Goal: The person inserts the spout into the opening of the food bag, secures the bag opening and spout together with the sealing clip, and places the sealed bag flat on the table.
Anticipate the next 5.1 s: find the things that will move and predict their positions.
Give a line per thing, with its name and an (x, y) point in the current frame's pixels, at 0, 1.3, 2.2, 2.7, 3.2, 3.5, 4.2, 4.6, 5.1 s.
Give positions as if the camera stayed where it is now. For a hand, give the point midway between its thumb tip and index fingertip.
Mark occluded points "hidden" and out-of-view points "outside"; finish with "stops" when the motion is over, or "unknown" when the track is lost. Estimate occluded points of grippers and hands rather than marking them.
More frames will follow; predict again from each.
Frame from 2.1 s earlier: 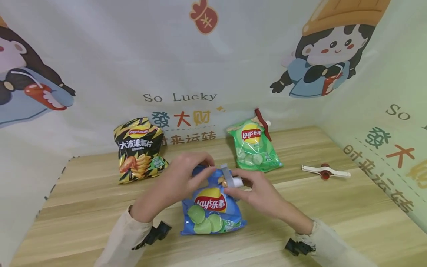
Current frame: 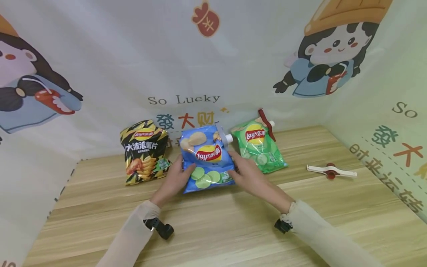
blue Lay's chip bag with spout clip: (207, 158) (206, 161) (205, 149) stops
black and yellow Lay's chip bag: (145, 152) (145, 152) (144, 152) (141, 155) (133, 167) (132, 164) (135, 155) (159, 157) (194, 173)
left hand: (189, 155) (179, 168) (127, 160) (128, 162) (135, 169) (135, 164) (140, 155) (161, 158) (191, 173)
right hand: (221, 158) (198, 168) (160, 166) (163, 165) (162, 176) (158, 177) (164, 166) (189, 168) (217, 180)

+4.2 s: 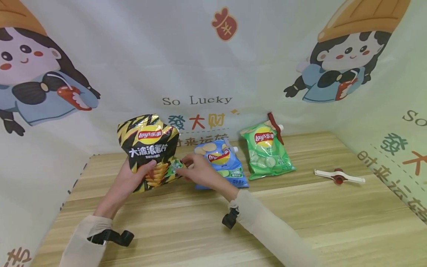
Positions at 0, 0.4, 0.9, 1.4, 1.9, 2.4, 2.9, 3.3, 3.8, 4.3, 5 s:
black and yellow Lay's chip bag: (150, 152) (174, 154) (209, 170) (231, 196) (229, 195) (229, 191) stops
white sealing clip: (340, 175) (340, 175) (340, 175) (340, 175) (340, 175) (333, 173) (329, 172) (309, 173) (287, 171) (266, 184) (263, 191)
dark red spout: (338, 178) (338, 178) (338, 178) (338, 178) (338, 178) (337, 177) (335, 176) (314, 178) (294, 177) (275, 189) (273, 196)
left hand: (152, 152) (173, 156) (203, 171) (219, 189) (213, 187) (197, 177) (203, 173) (227, 172) (241, 173) (242, 185) (240, 194)
right hand: (175, 164) (200, 167) (227, 179) (240, 204) (265, 177) (322, 171) (315, 177) (298, 178) (276, 174) (257, 184) (254, 190)

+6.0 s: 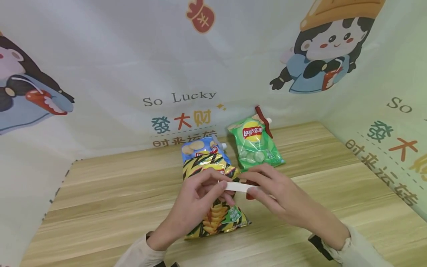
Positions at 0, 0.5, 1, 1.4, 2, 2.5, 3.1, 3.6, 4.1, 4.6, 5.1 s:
white sealing clip: (242, 188) (244, 190) (243, 196) (245, 206) (255, 212) (266, 233) (267, 237) stops
dark red spout: (252, 191) (254, 188) (255, 189) (255, 199) (254, 187) (255, 185) (256, 181) (246, 164) (241, 158) (243, 159) (242, 164)
left hand: (224, 181) (225, 183) (223, 182) (225, 195) (231, 203) (239, 228) (236, 220) (210, 163) (206, 152) (205, 159) (205, 161)
right hand: (237, 181) (243, 179) (244, 185) (244, 197) (247, 186) (247, 181) (246, 177) (238, 161) (234, 152) (235, 152) (235, 157)

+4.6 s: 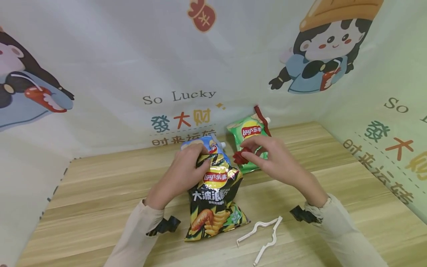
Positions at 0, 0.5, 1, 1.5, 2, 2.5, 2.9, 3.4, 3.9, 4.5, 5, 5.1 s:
black and yellow Lay's chip bag: (214, 197) (215, 196) (212, 197) (213, 199) (213, 204) (214, 206) (214, 207) (215, 209) (213, 209) (213, 208) stops
white sealing clip: (266, 234) (266, 234) (266, 234) (266, 234) (266, 234) (266, 234) (266, 234) (266, 234) (266, 234) (265, 234) (261, 228) (261, 224)
dark red spout: (242, 157) (242, 162) (236, 169) (235, 177) (234, 178) (233, 177) (233, 177) (233, 179) (233, 177) stops
left hand: (204, 158) (205, 159) (206, 162) (206, 168) (223, 181) (223, 181) (224, 181) (226, 184) (224, 183) stops
right hand: (234, 151) (234, 156) (227, 164) (225, 172) (225, 174) (225, 174) (226, 173) (227, 172) (243, 174) (261, 233) (258, 228) (259, 224)

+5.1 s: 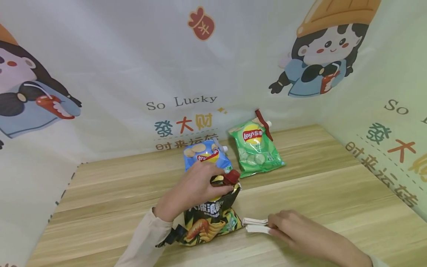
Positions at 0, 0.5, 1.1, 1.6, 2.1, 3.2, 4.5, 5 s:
white sealing clip: (262, 226) (263, 210) (241, 173) (229, 164) (232, 163) (233, 167) (225, 170) (222, 174)
right hand: (260, 227) (261, 212) (240, 179) (228, 168) (230, 167) (228, 174) (225, 173) (228, 179)

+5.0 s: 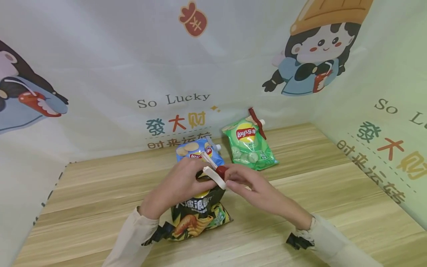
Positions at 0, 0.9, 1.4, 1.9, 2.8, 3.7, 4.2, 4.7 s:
white sealing clip: (214, 174) (218, 177) (219, 177) (221, 176) (221, 185) (220, 187) (220, 184) (217, 181)
dark red spout: (222, 172) (226, 176) (228, 176) (230, 176) (228, 179) (228, 182) stops
left hand: (214, 176) (210, 175) (211, 167) (216, 161) (210, 167) (214, 168) (213, 163) (200, 168)

